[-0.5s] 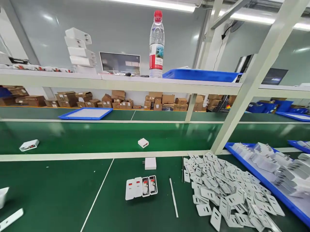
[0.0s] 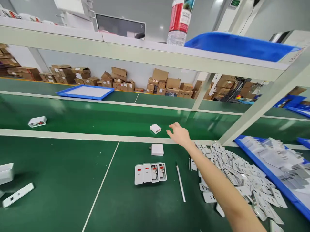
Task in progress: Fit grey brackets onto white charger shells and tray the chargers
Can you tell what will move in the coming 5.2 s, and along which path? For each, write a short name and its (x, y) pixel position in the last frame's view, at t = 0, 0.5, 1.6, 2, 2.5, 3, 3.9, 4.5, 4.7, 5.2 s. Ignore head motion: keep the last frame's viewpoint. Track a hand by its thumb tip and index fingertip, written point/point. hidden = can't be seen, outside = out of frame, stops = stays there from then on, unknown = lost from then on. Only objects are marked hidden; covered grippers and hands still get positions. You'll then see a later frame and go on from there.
white charger shell: (155, 129) (158, 135) (166, 180) stops
white charger shell: (157, 150) (157, 150) (169, 165) (175, 173) (174, 179) stops
grey slotted bracket: hidden hidden hidden hidden hidden (179, 177) (150, 178) stops
right hand: (161, 133)/(166, 130) (157, 142)/(158, 135) (176, 180)/(156, 164) (176, 182)/(172, 157) (175, 189)/(166, 166) (175, 177)/(173, 168) (149, 180)/(146, 169) (156, 199)/(150, 181) (196, 181)/(196, 186) (202, 171)/(199, 167)

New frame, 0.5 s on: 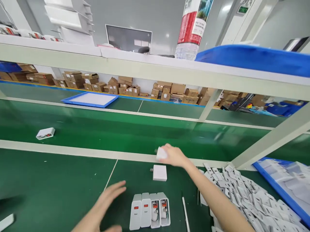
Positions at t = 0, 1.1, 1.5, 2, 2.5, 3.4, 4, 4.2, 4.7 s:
white charger shell: (162, 154) (171, 222) (170, 216) stops
white charger shell: (160, 173) (174, 195) (181, 206) (180, 222) outside stops
grey slotted bracket: hidden hidden hidden hidden (188, 223) (151, 216) (152, 213) stops
left hand: (126, 219)/(129, 187) (142, 218)/(141, 188) (141, 216)/(141, 188) (141, 218)/(140, 188) (142, 223)/(141, 206) (148, 219)/(146, 195) (147, 228)/(143, 192) (142, 208)/(142, 191) (135, 192)/(144, 194)
right hand: (160, 160)/(161, 150) (182, 219)/(158, 194) (182, 218)/(177, 182) (181, 231)/(171, 198) (183, 226)/(180, 209) (149, 220)/(146, 204) outside/(150, 222) outside (216, 207)/(211, 197)

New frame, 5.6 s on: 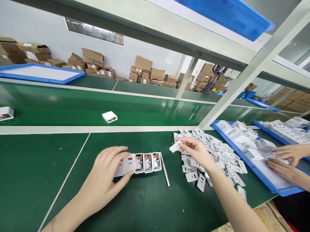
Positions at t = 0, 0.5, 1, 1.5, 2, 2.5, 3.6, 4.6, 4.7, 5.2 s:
white charger shell: (110, 117) (110, 117) (110, 117) (134, 117) (164, 139) (152, 159) hidden (149, 153) stops
silver pen-shaped tool: (165, 169) (165, 169) (165, 169) (165, 169) (165, 169) (165, 169) (165, 169) (169, 169) (168, 174) (166, 179)
grey slotted bracket: (176, 147) (140, 166) (139, 164) (140, 164) (140, 164) (140, 164) (140, 164) hidden hidden hidden
left hand: (130, 170)/(130, 155) (139, 167)/(137, 156) (137, 166)/(137, 154) (146, 170)/(140, 152) (153, 166)/(156, 151) (148, 164)/(145, 151) (133, 169)/(132, 151) (134, 166)/(134, 151) stops
right hand: (178, 144)/(173, 141) (142, 160)/(132, 161) (138, 172)/(134, 153) (131, 119)/(135, 113) (165, 146)/(160, 131) (152, 171)/(144, 145) (141, 155)/(135, 151) (155, 162)/(152, 160) (150, 166)/(145, 165) (149, 168)/(142, 168)

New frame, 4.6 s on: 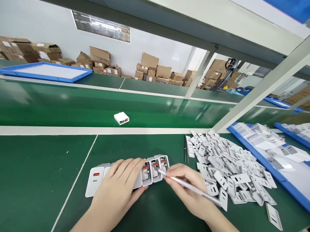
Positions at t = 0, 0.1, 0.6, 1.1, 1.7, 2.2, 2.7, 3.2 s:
silver pen-shaped tool: (190, 188) (188, 194) (185, 199) (183, 200) (186, 200) (194, 201) (185, 196) (185, 185)
right hand: (173, 179)/(170, 177) (167, 183)/(162, 183) (165, 185)/(156, 185) (165, 187)/(157, 186) (165, 186)/(156, 186) (171, 183)/(162, 182) (166, 183)/(157, 185) (165, 179)/(156, 182)

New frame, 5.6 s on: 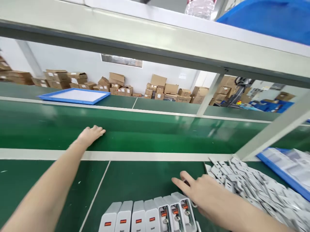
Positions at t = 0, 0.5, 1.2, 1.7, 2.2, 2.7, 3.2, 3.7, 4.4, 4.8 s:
white charger shell: (193, 200) (208, 223) (209, 229) outside stops
grey slotted bracket: hidden hidden hidden hidden hidden hidden hidden outside outside (212, 220)
right hand: (210, 198)/(178, 179) (212, 229)/(183, 197) (238, 216)/(218, 222) outside outside/(160, 217) outside/(159, 206) (245, 227)/(232, 212) outside/(245, 231) outside/(175, 231) (216, 215)/(201, 198)

